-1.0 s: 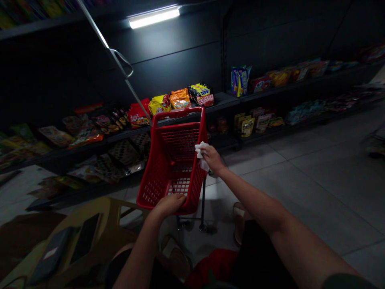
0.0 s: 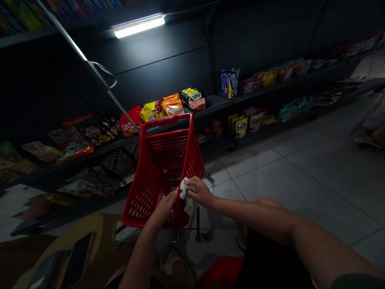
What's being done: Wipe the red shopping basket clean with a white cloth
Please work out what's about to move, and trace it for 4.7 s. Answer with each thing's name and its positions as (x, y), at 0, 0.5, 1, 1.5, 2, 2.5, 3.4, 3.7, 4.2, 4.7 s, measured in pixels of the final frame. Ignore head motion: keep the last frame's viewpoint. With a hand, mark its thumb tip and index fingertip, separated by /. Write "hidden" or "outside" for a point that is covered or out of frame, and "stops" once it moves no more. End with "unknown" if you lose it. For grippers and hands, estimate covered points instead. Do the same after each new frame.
red shopping basket cart: (165, 174) (165, 181) (165, 181) (166, 175) (163, 174) (162, 173) (164, 179) (168, 179) (174, 180) (172, 180)
white cloth: (186, 194) (197, 143) (192, 217) (191, 215) (188, 227) (192, 231) (192, 185) (195, 169) (209, 160) (194, 194)
left hand: (177, 192)/(182, 189) (181, 202)/(185, 197) (182, 198)/(186, 194) (183, 192)/(188, 188) (182, 188)/(186, 184) (181, 187)/(184, 184) (184, 196)/(187, 191) (183, 203)/(186, 197) (183, 208)/(186, 204) (185, 190)/(187, 184)
right hand: (187, 186)/(183, 180) (198, 139)/(196, 134) (191, 205)/(184, 198) (191, 209)/(188, 201) (194, 227)/(190, 219) (195, 224)/(192, 216) (190, 178)/(191, 173) (195, 163)/(195, 159) (209, 156)/(210, 152) (195, 188)/(194, 182)

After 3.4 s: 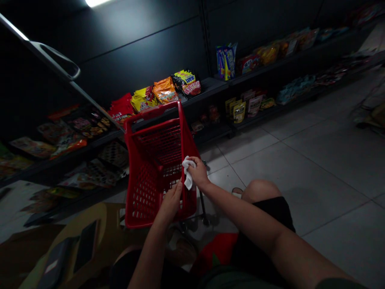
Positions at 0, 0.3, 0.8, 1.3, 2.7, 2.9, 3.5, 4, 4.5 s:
red shopping basket cart: (160, 167) (163, 167) (170, 168) (168, 168) (158, 167) stops
white cloth: (188, 172) (191, 156) (205, 147) (191, 180) (178, 218) (184, 184) (175, 222) (177, 225) (180, 219)
left hand: (181, 183)/(184, 178) (180, 189)/(183, 183) (180, 194)/(184, 190) (181, 177)/(184, 171) (171, 177)/(176, 179) (172, 180)/(174, 174) (170, 184)/(171, 180) stops
right hand: (186, 165)/(187, 161) (191, 150)/(191, 146) (205, 142)/(206, 139) (192, 175)/(191, 169) (179, 209)/(175, 203) (184, 186)/(182, 178) (178, 215)/(171, 214) (179, 217)/(173, 215) (180, 210)/(175, 206)

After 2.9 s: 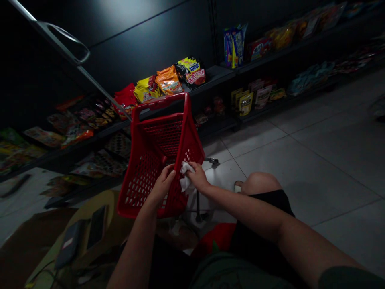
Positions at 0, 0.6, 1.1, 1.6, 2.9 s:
red shopping basket cart: (161, 158) (160, 158) (161, 157) (161, 158) (169, 160)
white cloth: (186, 175) (177, 210) (179, 213) (182, 208) (199, 164)
left hand: (174, 171)/(176, 165) (172, 174)/(173, 171) (172, 172)/(174, 170) (173, 173)/(174, 170) (178, 184)/(178, 178)
right hand: (186, 176)/(184, 170) (180, 204)/(173, 203) (181, 206)/(174, 204) (182, 200)/(177, 195) (200, 163)/(200, 155)

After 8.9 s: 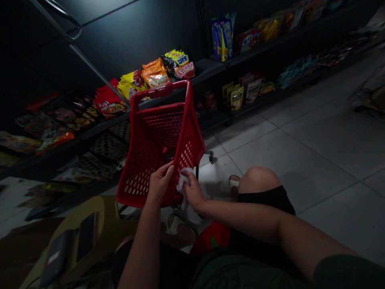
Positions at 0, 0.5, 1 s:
red shopping basket cart: (162, 148) (161, 150) (160, 155)
white cloth: (183, 180) (184, 174) (190, 157)
left hand: (173, 167)/(174, 162) (175, 170)/(175, 164) (175, 175)/(176, 169)
right hand: (184, 183)/(182, 172) (182, 183)/(180, 169) (188, 161)/(186, 152)

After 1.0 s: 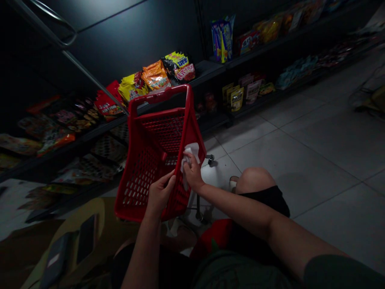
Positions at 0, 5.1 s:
red shopping basket cart: (160, 157) (151, 155)
white cloth: (190, 158) (174, 223)
left hand: (176, 177)/(176, 171) (164, 176)/(167, 170)
right hand: (188, 162)/(187, 153) (175, 210)/(178, 204)

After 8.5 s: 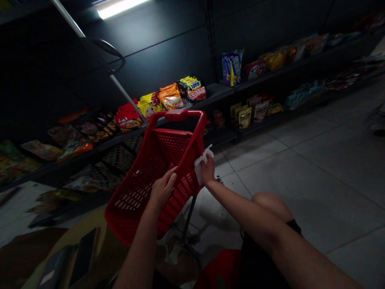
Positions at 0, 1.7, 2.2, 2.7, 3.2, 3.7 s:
white cloth: (202, 163) hidden hidden (189, 197) (196, 153) (191, 153)
left hand: (175, 175)/(178, 167) (174, 177)/(178, 169) (174, 177)/(177, 169) (173, 176)/(177, 168) (175, 180)/(181, 172) (172, 182)/(183, 178)

